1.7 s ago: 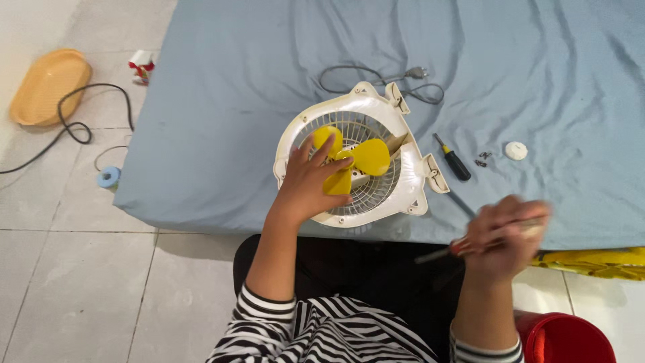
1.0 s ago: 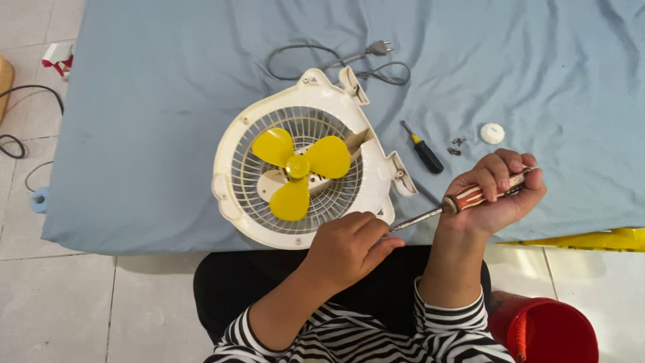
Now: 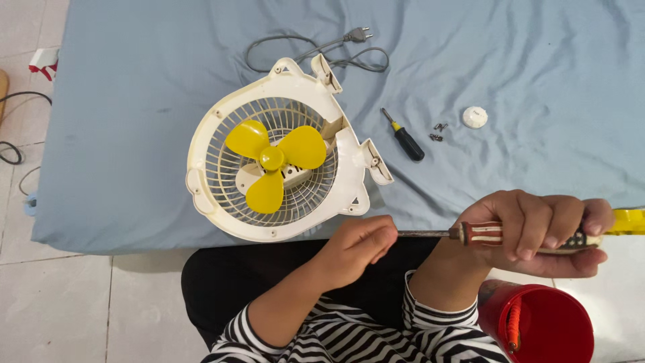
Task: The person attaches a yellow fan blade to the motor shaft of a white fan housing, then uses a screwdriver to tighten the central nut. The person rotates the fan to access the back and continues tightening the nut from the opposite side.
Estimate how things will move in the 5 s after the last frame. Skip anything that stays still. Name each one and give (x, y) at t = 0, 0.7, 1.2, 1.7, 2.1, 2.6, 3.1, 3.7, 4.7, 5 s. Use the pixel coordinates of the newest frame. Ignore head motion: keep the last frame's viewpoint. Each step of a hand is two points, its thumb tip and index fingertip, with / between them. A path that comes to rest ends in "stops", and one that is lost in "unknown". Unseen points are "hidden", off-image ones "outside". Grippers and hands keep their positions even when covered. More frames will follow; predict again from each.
red and white handled screwdriver: (489, 234) (396, 176) (292, 146) (286, 143) (265, 151) (276, 139) (291, 147) (277, 158) (307, 149) (265, 145)
white fan with yellow blades: (276, 158) (278, 154) (264, 147) (263, 145) (264, 146) (273, 151) (280, 154) (284, 154) stops
left hand: (392, 230)/(383, 251) (295, 211)/(287, 165) (291, 208)/(282, 160) (291, 206)/(281, 159) (291, 206)/(281, 159) (297, 207)/(283, 163) (301, 207)/(286, 157) (304, 210)/(288, 159) stops
right hand: (605, 256)/(590, 230) (422, 183)/(469, 164) (294, 157)/(311, 134) (283, 160)/(299, 129) (273, 177)/(256, 142) (260, 164)/(254, 157) (261, 157)/(276, 126) (259, 169)/(266, 142) (281, 136)/(298, 127) (262, 155)/(256, 131)

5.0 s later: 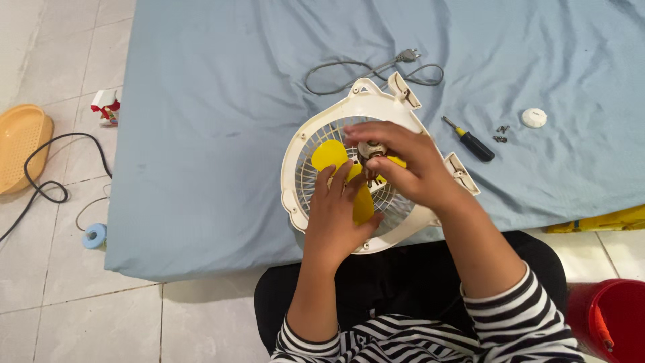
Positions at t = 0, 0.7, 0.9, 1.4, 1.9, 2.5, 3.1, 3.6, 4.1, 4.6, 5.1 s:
red and white handled screwdriver: (371, 156) (367, 173) (370, 164) (368, 167) (390, 167) (387, 147) (370, 170) (381, 174) (383, 163) (381, 164) (383, 157)
left hand: (379, 219)/(364, 177) (379, 220)/(365, 175) (380, 219)/(363, 178) (381, 219)/(364, 168) (380, 220)/(368, 173) (382, 220)/(367, 173) (383, 221)/(366, 177) (381, 201)/(368, 162) (384, 179)/(375, 157) (380, 170)/(367, 158) (379, 181)/(375, 159)
right hand: (369, 166)/(362, 144) (344, 172)/(354, 162) (369, 163)/(353, 157) (339, 178)/(355, 165) (397, 167)/(383, 153) (370, 149)/(376, 154) (369, 177)/(354, 162) (358, 180)/(371, 161) (380, 179)/(365, 151) (356, 169)/(371, 153) (372, 179)/(371, 163)

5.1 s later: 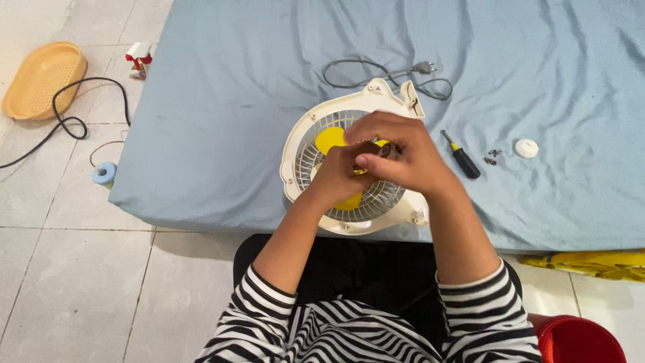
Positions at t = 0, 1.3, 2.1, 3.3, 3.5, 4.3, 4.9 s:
red and white handled screwdriver: (383, 151) (383, 149) (391, 156) (373, 163) (384, 162) (394, 154) (387, 157)
white fan with yellow blades: (357, 162) (362, 163) (375, 166) (374, 162) stops
left hand: (376, 177)/(377, 157) (386, 173)/(383, 157) (366, 183)/(369, 158) (356, 181)/(358, 157) (355, 181)/(360, 161) stops
right hand: (368, 162)/(370, 148) (378, 125)/(377, 148) (384, 169)/(394, 141) (371, 179)/(360, 156) (381, 177)/(377, 150) (380, 165)/(387, 138) (384, 170)/(385, 147)

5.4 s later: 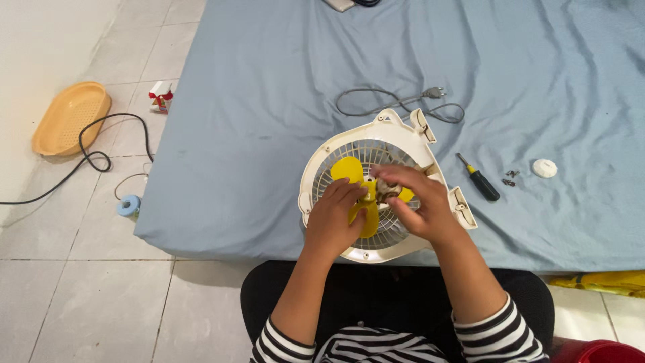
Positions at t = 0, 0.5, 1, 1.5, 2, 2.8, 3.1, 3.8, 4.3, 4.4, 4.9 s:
red and white handled screwdriver: (388, 189) (395, 187) (397, 184) (399, 190) (388, 184) (394, 179) (394, 177) (388, 186) (394, 181) (390, 181) (387, 187)
left hand: (362, 211)/(364, 191) (363, 211)/(365, 191) (364, 211)/(364, 190) (363, 212)/(365, 191) (364, 211)/(364, 190) (363, 213)/(365, 192) (366, 212)/(367, 189) (389, 200)/(383, 186) (388, 198)/(381, 184) (388, 197)/(380, 182) (389, 203)/(382, 177)
right hand: (384, 201)/(384, 176) (392, 201)/(400, 177) (386, 198)/(406, 173) (380, 199)/(412, 179) (379, 196)/(394, 178) (376, 189)/(401, 175) (394, 193)/(400, 176) (390, 200)/(380, 175) (374, 196)/(388, 166) (377, 198)/(383, 163) (378, 201)/(383, 173)

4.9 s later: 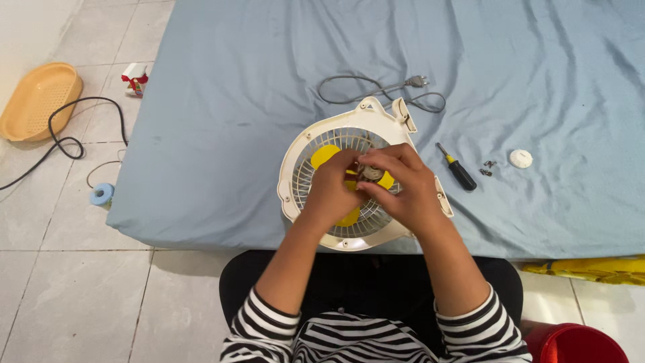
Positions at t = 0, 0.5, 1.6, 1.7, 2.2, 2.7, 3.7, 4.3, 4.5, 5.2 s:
red and white handled screwdriver: (370, 172) (371, 170) (374, 179) (375, 181) (378, 181) (378, 178) (383, 185) (387, 182) (386, 183) (379, 190)
left hand: (372, 188)/(365, 162) (376, 188)/(372, 164) (378, 194)/(372, 176) (377, 195)/(375, 174) (381, 196)/(368, 176) (377, 196)/(374, 175) (351, 199)/(353, 179) (364, 225)/(359, 176) (364, 227)/(360, 178) (375, 202)/(362, 173)
right hand: (361, 186)/(366, 158) (375, 185)/(364, 152) (377, 189)/(363, 165) (373, 189)/(366, 168) (368, 187)/(377, 168) (385, 191)/(374, 168) (375, 196)/(389, 174) (379, 191)/(397, 169) (388, 192)/(393, 170) (372, 201)/(378, 175)

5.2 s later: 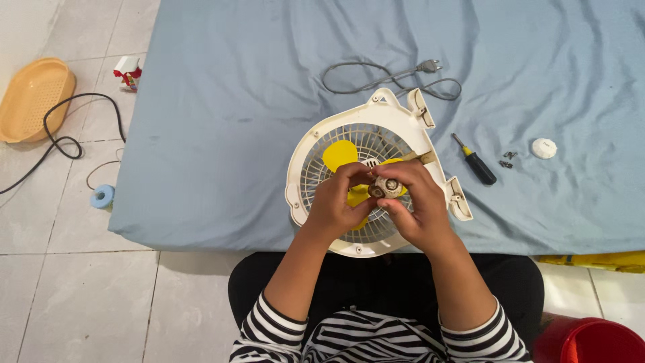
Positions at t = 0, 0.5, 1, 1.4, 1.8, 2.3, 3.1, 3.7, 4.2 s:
red and white handled screwdriver: (385, 188) (389, 189) (397, 190) (390, 195) (395, 178) (393, 179) (382, 188) (393, 180) (384, 184)
left hand: (381, 199)/(365, 169) (381, 200)/(374, 173) (366, 195)/(369, 176) (362, 195)/(366, 182) (360, 196)/(365, 180) (359, 197)/(365, 179) (358, 199)/(363, 179) stops
right hand: (378, 201)/(384, 173) (376, 196)/(397, 175) (381, 202)/(400, 177) (363, 191)/(376, 192) (387, 183)/(388, 163) (366, 178)/(373, 174) (364, 184)/(368, 179) (375, 185)/(377, 191) (377, 188)/(376, 191)

